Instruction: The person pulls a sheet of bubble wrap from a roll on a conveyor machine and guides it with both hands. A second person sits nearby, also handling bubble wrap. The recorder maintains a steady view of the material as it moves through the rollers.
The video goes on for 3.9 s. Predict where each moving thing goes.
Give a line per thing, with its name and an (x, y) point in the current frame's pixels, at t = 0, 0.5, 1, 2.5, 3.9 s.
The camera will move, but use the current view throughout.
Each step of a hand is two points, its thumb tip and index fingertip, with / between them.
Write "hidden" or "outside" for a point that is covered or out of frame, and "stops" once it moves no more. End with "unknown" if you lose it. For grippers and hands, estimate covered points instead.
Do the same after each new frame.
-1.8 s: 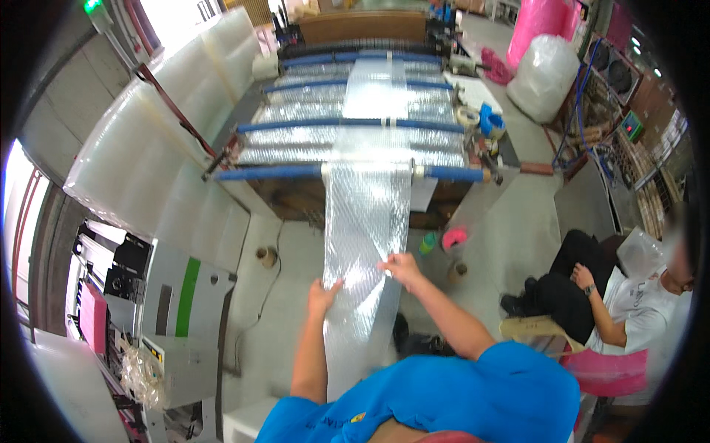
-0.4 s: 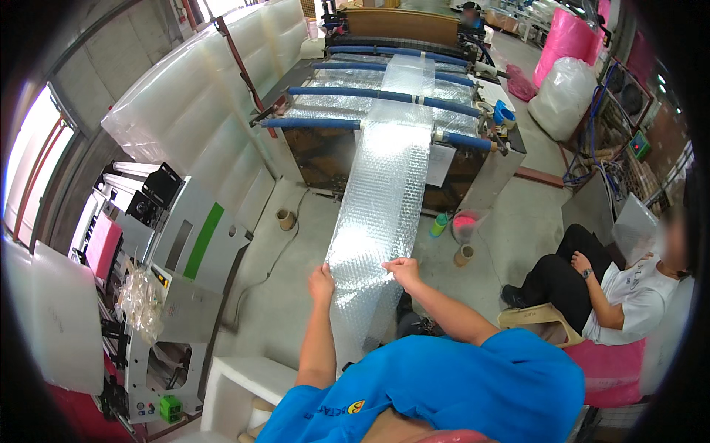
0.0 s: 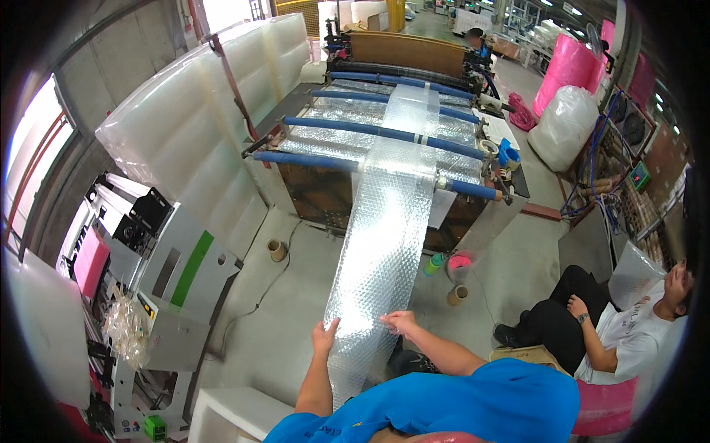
clear bubble wrap sheet: (378, 260) (387, 229) (380, 246) (368, 269) (388, 210)
left hand: (336, 320)/(328, 325) (352, 262)/(335, 266) (348, 296)/(330, 296) (331, 319)/(318, 317) (354, 249)/(343, 254)
right hand: (380, 317)/(385, 319) (396, 258)/(399, 260) (383, 294)/(387, 296) (379, 328)/(381, 328) (422, 150)/(416, 150)

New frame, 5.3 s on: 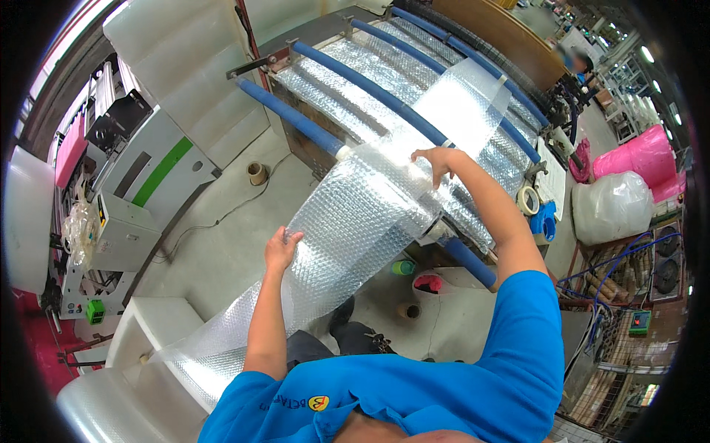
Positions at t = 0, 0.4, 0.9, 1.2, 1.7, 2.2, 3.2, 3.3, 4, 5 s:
clear bubble wrap sheet: (353, 216) (353, 220) (362, 213) (360, 220) (341, 239) (351, 214) (354, 222) (355, 222) (366, 208) (313, 274)
left hand: (301, 234)/(286, 237) (305, 232)/(292, 235) (323, 212)/(307, 212) (327, 214)/(310, 212) (316, 224)/(305, 208) (313, 225)/(307, 219) (304, 219)/(298, 217) (306, 215)/(299, 214) (343, 191)/(330, 179) (255, 296)/(243, 278)
right hand: (438, 187)/(415, 161) (424, 181)/(429, 168) (468, 236)/(476, 234) (378, 283)/(386, 272) (366, 265)/(379, 259) (378, 237)/(387, 229) (364, 269)/(362, 262) (366, 268)/(364, 261) (389, 234)/(388, 230) (309, 329)/(306, 323)

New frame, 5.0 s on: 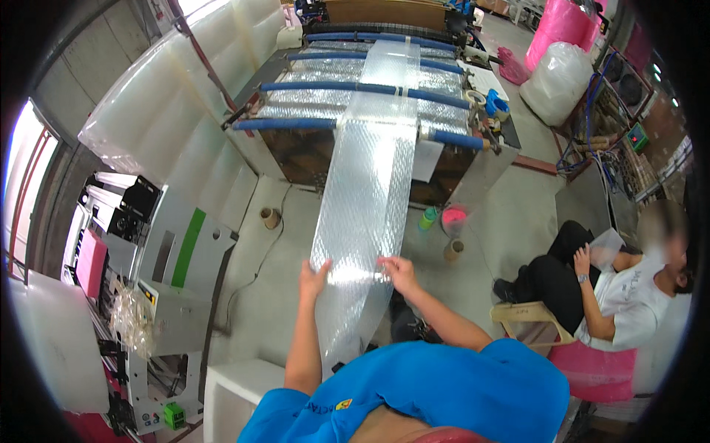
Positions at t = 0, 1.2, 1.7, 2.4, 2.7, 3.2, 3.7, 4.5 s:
clear bubble wrap sheet: (364, 216) (370, 207) (372, 189) (371, 181) (364, 206) (365, 207) (356, 216) (370, 198)
left hand: (329, 263)/(310, 261) (323, 280)/(316, 285) (329, 256)/(322, 262) (343, 223)/(323, 223) (339, 236)/(321, 232) (341, 244)/(332, 245) (327, 276)/(313, 271) (337, 281)/(321, 281)
right hand: (386, 263)/(380, 260) (374, 283)/(376, 283) (376, 257)/(378, 259) (385, 211)/(389, 205) (371, 265)/(369, 261) (368, 260)/(357, 265) (333, 334)/(335, 333) (379, 286)/(378, 288)

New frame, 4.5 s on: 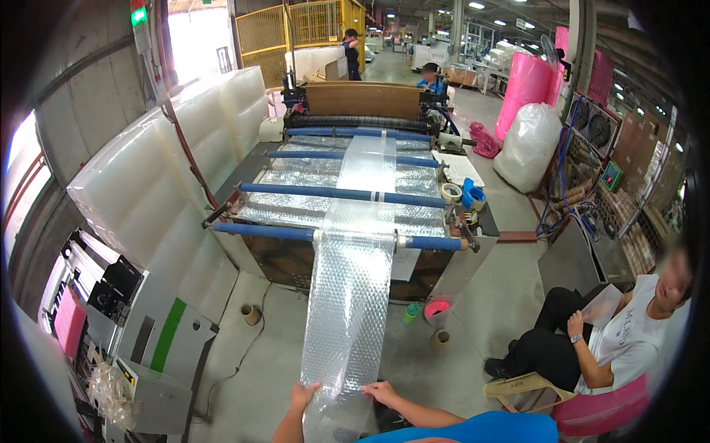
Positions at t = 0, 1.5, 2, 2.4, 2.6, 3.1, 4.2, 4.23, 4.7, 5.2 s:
clear bubble wrap sheet: (349, 305) (344, 314) (342, 333) (346, 323) (344, 321) (348, 308) (340, 325) (340, 327) (332, 341) (350, 313)
left hand: (320, 385)/(304, 384) (320, 371)/(316, 370) (312, 392)/(300, 386) (314, 402)/(298, 396) (317, 402)/(298, 397) (324, 381)/(305, 376) (308, 384)/(293, 378) (306, 383)/(293, 378) (287, 377)/(282, 380) (311, 380)/(301, 381)
right hand: (363, 388)/(362, 389) (338, 360)/(331, 362) (371, 379)/(383, 376) (360, 387)/(361, 391) (361, 388)/(360, 393) (367, 365)/(366, 370) (350, 377)/(351, 381) (350, 379)/(350, 382) (354, 385)/(355, 386) (357, 383)/(362, 385)

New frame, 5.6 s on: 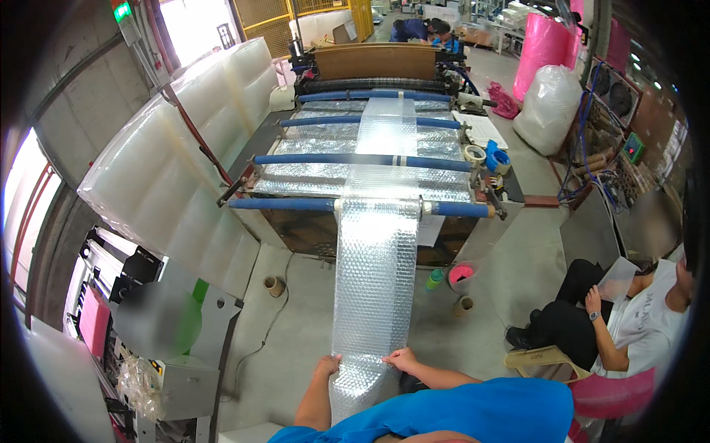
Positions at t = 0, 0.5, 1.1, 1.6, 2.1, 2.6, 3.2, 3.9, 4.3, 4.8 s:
clear bubble wrap sheet: (375, 282) (379, 272) (373, 268) (367, 305) (356, 333) (365, 323) (378, 321) (365, 334) (375, 283) (366, 288)
left hand: (341, 356)/(335, 361) (345, 322)/(337, 325) (344, 293)/(332, 297) (338, 346)/(330, 345) (327, 357)/(319, 349) (337, 364)/(327, 359) (346, 364)/(337, 364) (358, 376)/(340, 370) (364, 350)/(358, 354) (327, 332)/(323, 338)
right hand: (383, 359)/(389, 361) (388, 328)/(392, 330) (394, 286)/(396, 285) (386, 355)/(388, 360) (384, 362)/(384, 361) (386, 367)/(386, 364) (390, 367)/(392, 366) (401, 280)/(401, 279) (396, 285)/(397, 286) (389, 301)/(387, 292)

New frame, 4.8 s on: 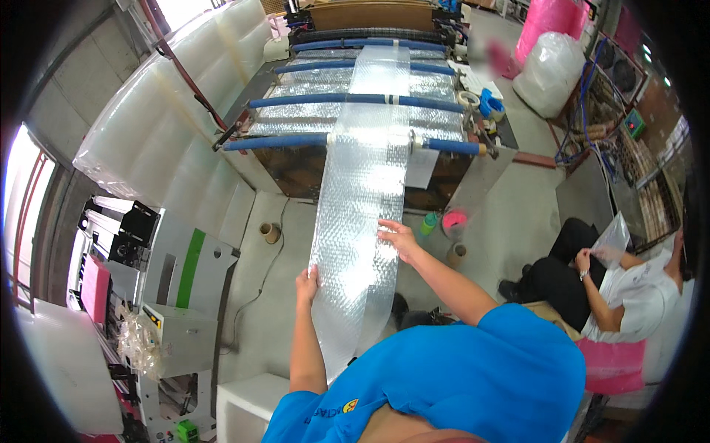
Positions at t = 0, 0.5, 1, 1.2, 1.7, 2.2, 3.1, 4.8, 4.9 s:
clear bubble wrap sheet: (358, 221) (352, 258) (359, 239) (355, 231) (359, 225) (361, 211) (351, 248) (364, 224) (363, 213)
left hand: (319, 267)/(317, 275) (314, 313)/(307, 314) (314, 306)/(312, 309) (317, 310)/(314, 312) (328, 277)/(320, 285) (331, 237)/(321, 246) (319, 304)/(309, 302) (328, 267)/(324, 275) (328, 248)/(322, 255)
right hand: (381, 233)/(379, 225) (370, 319)/(366, 314) (369, 313)/(367, 309) (369, 316)/(367, 313) (383, 280)/(379, 278) (386, 234)/(382, 230) (363, 287)/(363, 280) (375, 260)/(380, 263) (376, 242)/(380, 245)

